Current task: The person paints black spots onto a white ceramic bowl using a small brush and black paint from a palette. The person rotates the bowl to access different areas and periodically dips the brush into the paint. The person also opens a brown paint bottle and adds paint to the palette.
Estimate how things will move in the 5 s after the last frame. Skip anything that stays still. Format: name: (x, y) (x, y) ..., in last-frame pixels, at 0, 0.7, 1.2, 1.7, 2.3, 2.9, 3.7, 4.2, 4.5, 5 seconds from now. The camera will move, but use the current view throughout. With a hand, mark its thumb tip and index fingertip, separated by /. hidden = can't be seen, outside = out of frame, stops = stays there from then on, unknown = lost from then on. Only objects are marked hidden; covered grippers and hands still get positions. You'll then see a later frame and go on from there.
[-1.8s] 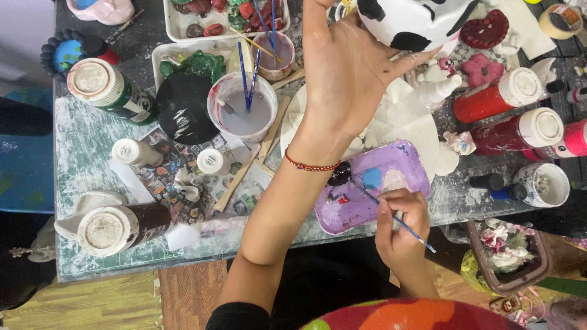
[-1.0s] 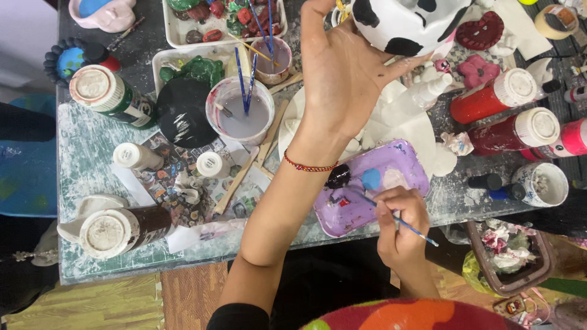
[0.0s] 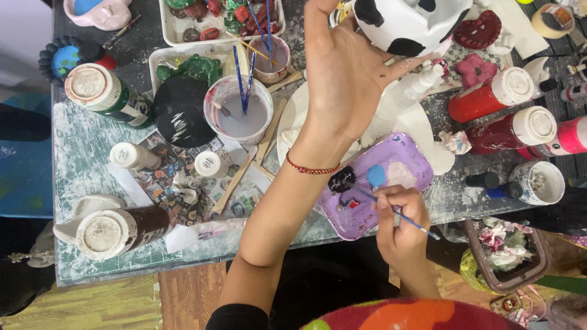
white ceramic bowl with black spots: (412, 16) (465, 23) (512, 53) (516, 52) (524, 56) (528, 62) (521, 67) (517, 66) stops
thin blue paintbrush: (394, 212) (500, 230) (527, 200) (534, 193) (547, 195) (558, 197) (558, 196) (557, 198) (561, 194) (553, 194)
left hand: outside (366, 25)/(451, 3) (404, 38)/(500, 33) (409, 32)/(505, 39) (413, 34)/(502, 33) (418, 35)/(506, 34) (416, 38)/(505, 41) (416, 40)/(502, 39) (416, 42)/(494, 44) (414, 40)/(497, 43)
right hand: (382, 197)/(390, 203) (507, 235)/(520, 234) (544, 208)/(561, 205) (550, 196)/(560, 194) (563, 193)/(575, 194) (585, 206)/(585, 200) (585, 199)/(582, 194) outside/(578, 194) (586, 195)/(582, 193) (584, 193)/(580, 193)

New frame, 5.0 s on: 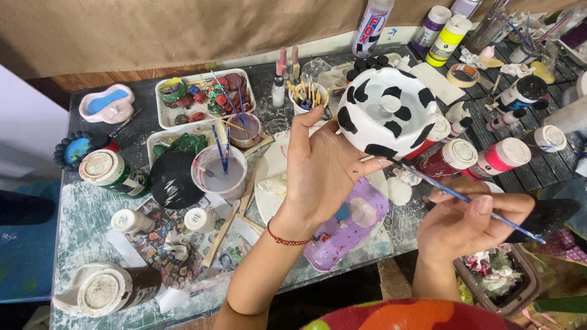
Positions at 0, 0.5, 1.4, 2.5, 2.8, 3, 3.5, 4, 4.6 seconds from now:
thin blue paintbrush: (468, 200) (463, 200) (462, 199) (448, 194) (452, 198) (449, 192) (449, 189) (450, 188) (453, 193)
left hand: (316, 105)/(379, 100) (316, 105)/(379, 98) (317, 106)/(377, 100) (316, 105)/(372, 98) (316, 106)/(371, 99) (316, 105)/(371, 98) (318, 107)/(370, 99) (316, 107)/(368, 100) (313, 106)/(364, 100)
right hand: (482, 194)/(488, 196) (479, 194)/(482, 198) (478, 195)/(479, 199) (458, 194)/(463, 196) (467, 195)/(472, 198) (457, 190)/(460, 192) (458, 186)/(462, 186) (460, 182)/(462, 186) (466, 187)/(466, 192)

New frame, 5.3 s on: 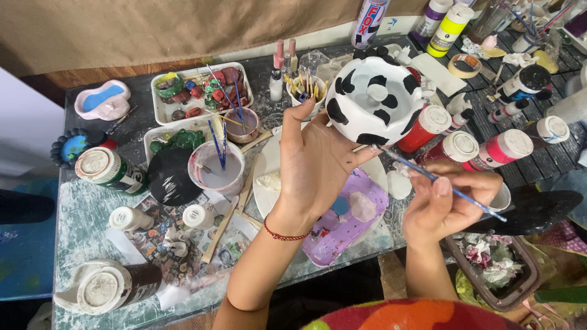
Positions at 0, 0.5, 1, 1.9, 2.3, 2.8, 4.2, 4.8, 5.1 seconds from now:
white ceramic bowl with black spots: (374, 101) (375, 102) (373, 102) (357, 88) (350, 85) (364, 91) (281, 176) (288, 159) (304, 178)
thin blue paintbrush: (440, 182) (440, 185) (436, 191) (448, 197) (446, 200) (464, 211) (430, 227) (424, 224) (427, 221)
left hand: (307, 99)/(363, 91) (307, 99)/(366, 91) (307, 100)/(366, 91) (299, 99)/(343, 80) (284, 106)/(335, 73) (291, 117)/(352, 78) (235, 221)/(261, 170) (237, 199)/(275, 143) (250, 213)/(288, 162)
right hand: (446, 178)/(459, 179) (447, 181)/(458, 184) (446, 189)/(460, 191) (476, 196)/(460, 206) (471, 200)/(458, 209) (495, 222)/(469, 220) (451, 237)/(439, 233) (443, 239)/(432, 235) (444, 228)/(416, 217)

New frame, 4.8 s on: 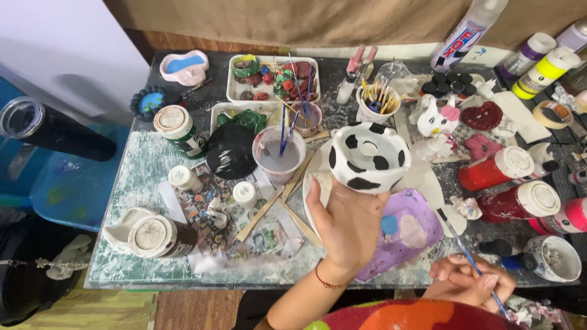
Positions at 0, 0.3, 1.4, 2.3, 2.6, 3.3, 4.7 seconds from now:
white ceramic bowl with black spots: (370, 158) (379, 180) (340, 176) (342, 178) (344, 180) (352, 181) (350, 184)
thin blue paintbrush: (473, 262) (477, 261) (429, 277) (419, 275) (418, 273) (412, 252) (423, 247)
left hand: (311, 181)/(357, 140) (320, 198)/(364, 161) (282, 185)/(333, 162) (286, 189)/(339, 163) (288, 188)/(343, 164) (293, 191)/(351, 168) (294, 194)/(346, 168)
right hand: (492, 283)/(478, 276) (496, 272)/(464, 253) (419, 267)/(429, 267) (422, 276)/(431, 273) (429, 281)/(442, 276) (405, 252)/(423, 246) (426, 243)/(435, 245)

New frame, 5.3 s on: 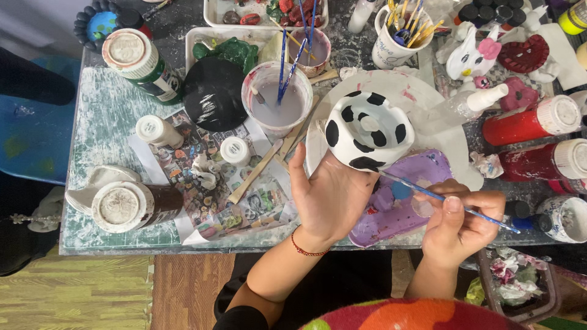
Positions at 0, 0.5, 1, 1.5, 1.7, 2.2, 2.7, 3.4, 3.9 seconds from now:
thin blue paintbrush: (448, 202) (441, 206) (435, 204) (440, 205) stops
right hand: (454, 198)/(462, 200) (441, 203)/(454, 203) (435, 201)/(449, 201) (441, 203)/(455, 203) (442, 204)/(456, 204) (440, 205)/(452, 205) (443, 203)/(456, 204) (445, 206)/(460, 208) (445, 206)/(459, 207)

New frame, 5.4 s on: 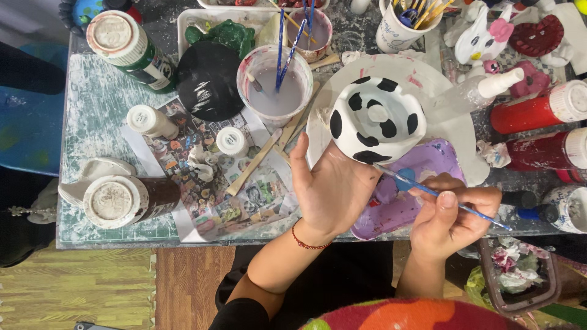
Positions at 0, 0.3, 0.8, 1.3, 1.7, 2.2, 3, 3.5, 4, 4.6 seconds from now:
white ceramic bowl with black spots: (377, 120) (376, 119) (374, 120) (372, 119) (373, 120) (376, 120) (361, 115) stops
thin blue paintbrush: (441, 197) (433, 212) (435, 219) (435, 219) (435, 218) (435, 215) (465, 220) (422, 226) (423, 222) (416, 217)
left hand: (300, 133)/(374, 112) (299, 133)/(371, 110) (301, 137)/(366, 102) (299, 139)/(366, 105) (299, 136)/(367, 107) (299, 133)/(369, 115) (285, 136)/(354, 99) (287, 137)/(354, 106) (285, 139)/(351, 99) (284, 138)/(353, 99)
right hand: (448, 193)/(456, 193) (447, 210)/(464, 209) (435, 219)/(459, 218) (437, 218)/(459, 218) (439, 217)/(460, 216) (439, 214)/(461, 214) (480, 219)/(494, 220) (414, 213)/(429, 213) (411, 212)/(428, 213) (405, 211)/(421, 211)

